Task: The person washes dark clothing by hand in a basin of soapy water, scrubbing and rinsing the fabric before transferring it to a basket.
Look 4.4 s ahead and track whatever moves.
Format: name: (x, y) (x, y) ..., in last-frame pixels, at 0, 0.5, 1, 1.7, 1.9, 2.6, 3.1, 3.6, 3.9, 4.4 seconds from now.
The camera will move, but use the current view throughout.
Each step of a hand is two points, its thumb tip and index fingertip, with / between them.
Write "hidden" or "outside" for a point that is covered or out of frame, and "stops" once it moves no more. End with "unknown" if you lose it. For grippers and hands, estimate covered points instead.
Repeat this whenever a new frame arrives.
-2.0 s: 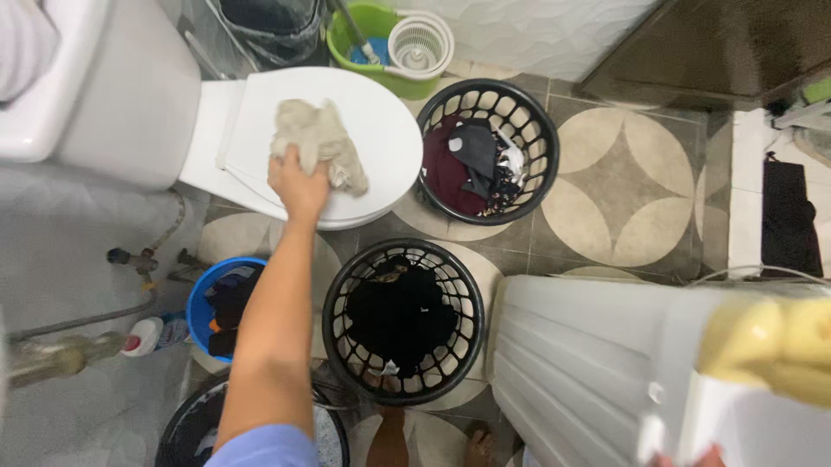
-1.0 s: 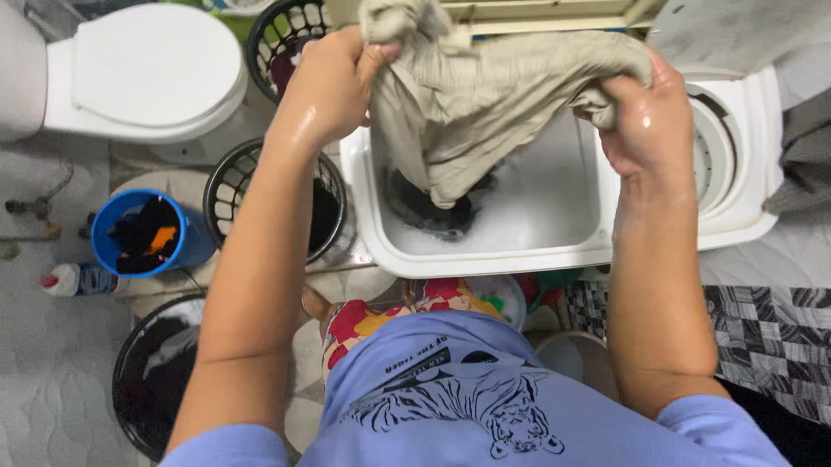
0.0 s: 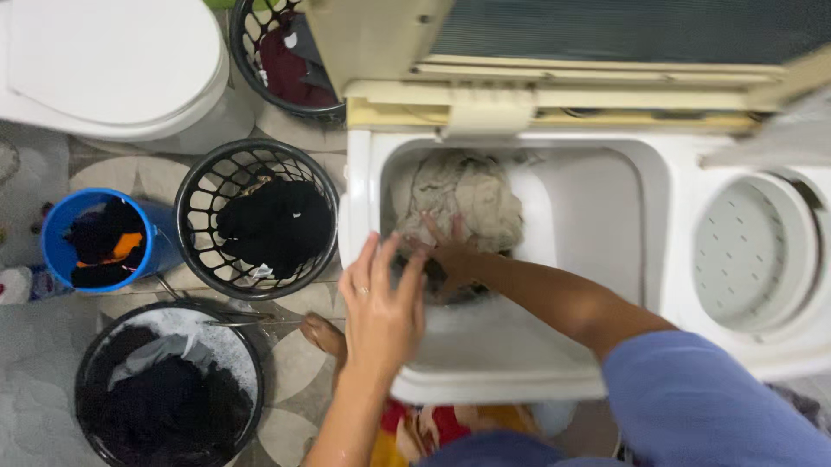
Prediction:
beige shorts: (457, 201) (470, 179) (470, 218) (578, 365) (483, 294) (447, 255) (409, 218) stops
dark gray garment: (448, 283) (448, 283) (448, 283) (448, 283) (448, 283) (472, 258) (492, 237) (458, 193) (431, 167) (431, 167)
left hand: (416, 285)/(417, 257) (432, 266)/(430, 250) (436, 264)/(432, 256) (437, 269)/(434, 268) (435, 270)/(432, 267) (432, 263)/(428, 250) (425, 262)/(418, 255) (432, 272)/(426, 267) (418, 262)/(415, 254) (418, 265)/(414, 262)
right hand: (439, 297)/(412, 232) (440, 254)/(428, 225) (516, 193)/(536, 181) (696, 312)/(688, 304) (532, 296)/(513, 263) (456, 271)/(452, 247) (526, 233)/(528, 213) (469, 250)/(450, 196) (437, 284)/(420, 259) (436, 264)/(426, 244)

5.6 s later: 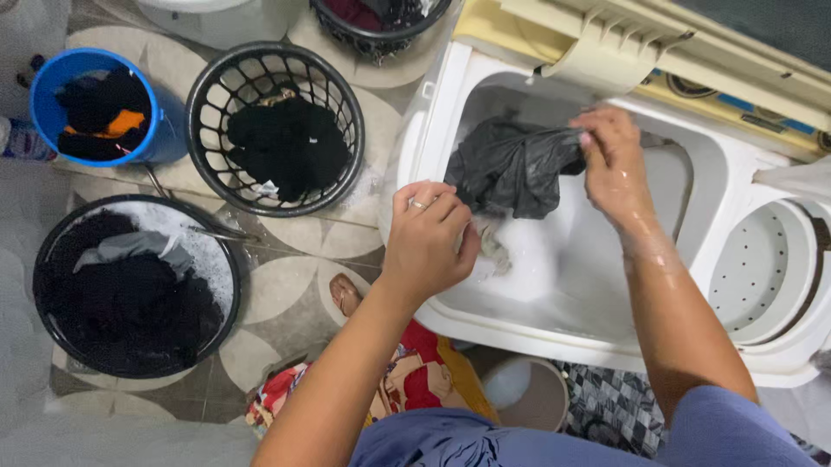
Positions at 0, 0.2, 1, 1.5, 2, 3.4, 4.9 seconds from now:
dark gray garment: (513, 166) (484, 162) (527, 215) (563, 312) (489, 204) (509, 266) (509, 266)
left hand: (468, 226)/(464, 224) (466, 223)/(462, 219) (477, 226)/(471, 222) (485, 239)/(479, 239) (481, 221)/(476, 218) (342, 298)/(336, 292) (361, 289)/(355, 279)
right hand: (587, 144)/(578, 130) (507, 187)/(497, 156) (571, 212)/(550, 202) (589, 240)/(588, 224) (461, 266)/(440, 244) (512, 230)/(503, 201) (663, 446)/(679, 447)

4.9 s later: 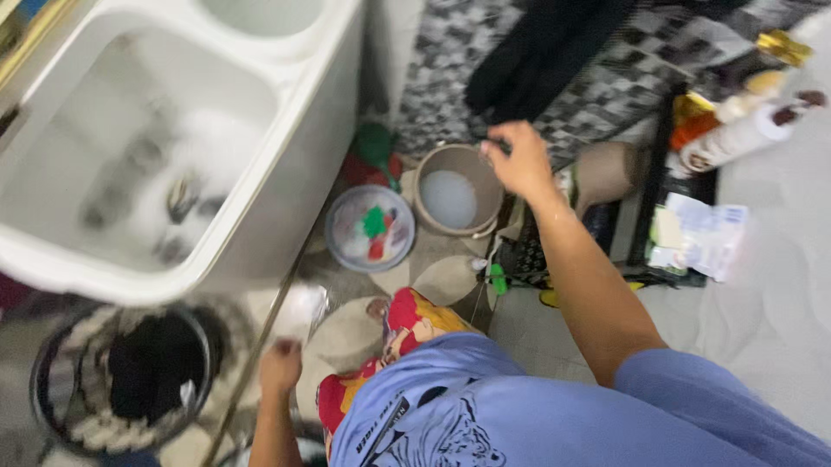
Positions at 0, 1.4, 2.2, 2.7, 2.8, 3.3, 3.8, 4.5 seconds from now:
large black cloth: (545, 58) (237, 413) outside outside outside outside (362, 433) (362, 433)
left hand: (299, 338)/(293, 339) (244, 387)/(199, 377) outside outside outside outside outside outside
right hand: (486, 148)/(493, 135) (228, 354)/(200, 341) (284, 426)/(281, 427) (304, 406)/(303, 403) (307, 402)/(307, 396) (315, 385)/(313, 372) (308, 353)/(311, 347) outside

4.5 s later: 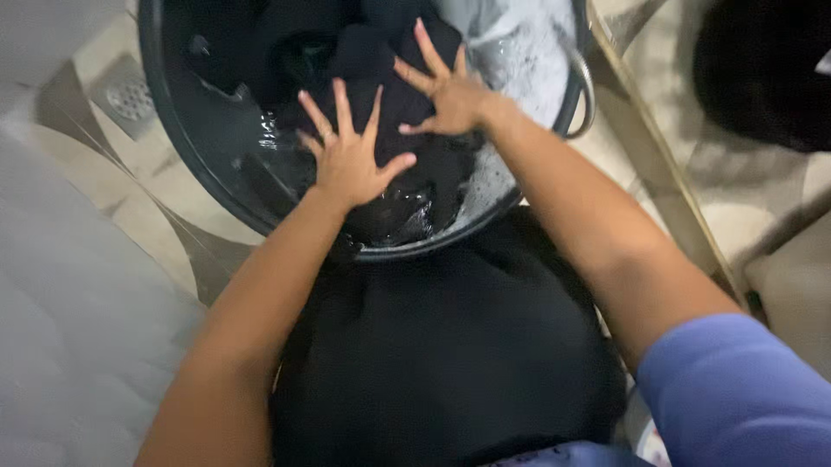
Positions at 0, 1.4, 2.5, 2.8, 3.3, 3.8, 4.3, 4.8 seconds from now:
small black garment: (396, 143) (249, 159) (362, 205) (373, 191) (296, 97) (338, 152) (376, 178) (310, 108)
left hand: (416, 166)/(381, 97) (352, 81)/(334, 66) (357, 176)/(338, 141) (366, 227)/(358, 196) (392, 176)/(365, 100) (393, 108)/(375, 99) (387, 150)/(384, 140) (346, 80)/(368, 75)
right hand: (403, 135)/(388, 59) (418, 81)/(454, 85) (377, 163)/(382, 136) (404, 170)/(411, 150) (390, 97)/(382, 67) (398, 121)/(391, 76) (383, 137)/(384, 107) (374, 117)/(391, 96)

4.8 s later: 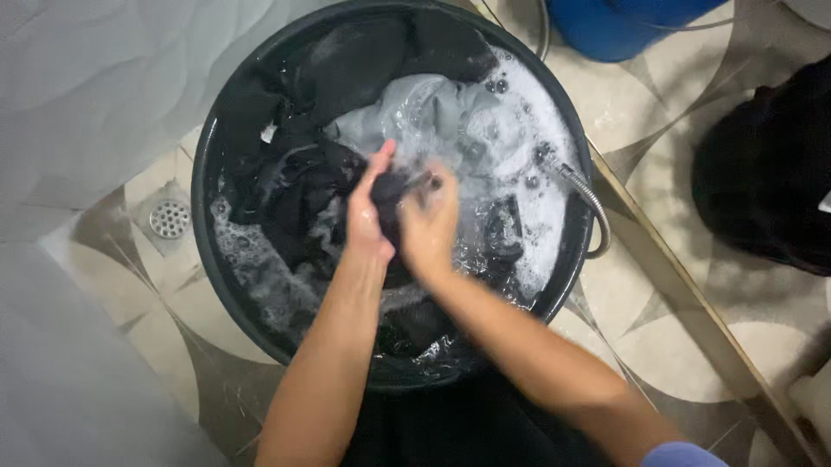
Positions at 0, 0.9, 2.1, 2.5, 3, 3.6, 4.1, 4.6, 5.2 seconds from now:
small black garment: (400, 208) (432, 258) (372, 207) (405, 206) (452, 259) (480, 219) (474, 283) (536, 184) (453, 178)
light gray garment: (409, 117) (409, 117) (409, 117) (409, 117) (338, 194) (341, 138) (376, 132) stops
left hand: (385, 157)/(404, 151) (439, 238)/(431, 195) (362, 179)/(381, 180) (447, 254)/(401, 194) (300, 195)/(243, 150) (344, 236)/(354, 216) (445, 262)/(446, 244) (471, 214)/(462, 203) (431, 216)/(438, 188)
right hand: (411, 190)/(425, 170) (415, 177)/(421, 155) (368, 225)/(380, 219) (420, 111)/(473, 60) (383, 223)/(406, 170) (480, 234)/(468, 159) (443, 267)/(450, 235) (629, 164)/(564, 135) (428, 196)/(430, 166)

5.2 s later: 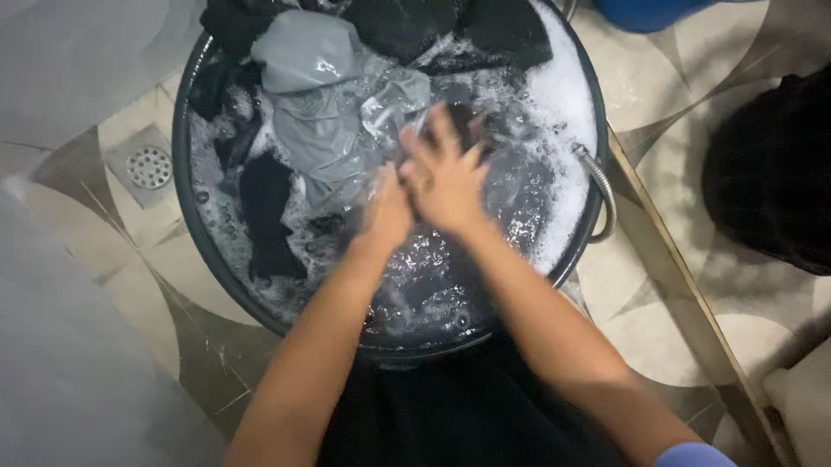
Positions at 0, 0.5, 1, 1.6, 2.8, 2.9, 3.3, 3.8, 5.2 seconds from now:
small black garment: (435, 156) (412, 182) (425, 182) (428, 177) (412, 170) (435, 180) (422, 175) (400, 195) (403, 207)
left hand: (412, 195)/(420, 166) (397, 108)/(415, 105) (400, 149)/(415, 155) (403, 169)/(425, 152) (442, 226)/(440, 183) (429, 213)/(425, 178) (376, 133)/(400, 130) (377, 172)/(397, 170) (396, 189)/(391, 181)
right hand: (408, 174)/(410, 142) (397, 180)/(408, 175) (435, 117)/(440, 132) (475, 132)/(479, 128) (428, 151)/(423, 125) (446, 136)/(456, 109) (474, 145)/(492, 132) (414, 149)/(415, 154) (395, 207)/(391, 178)

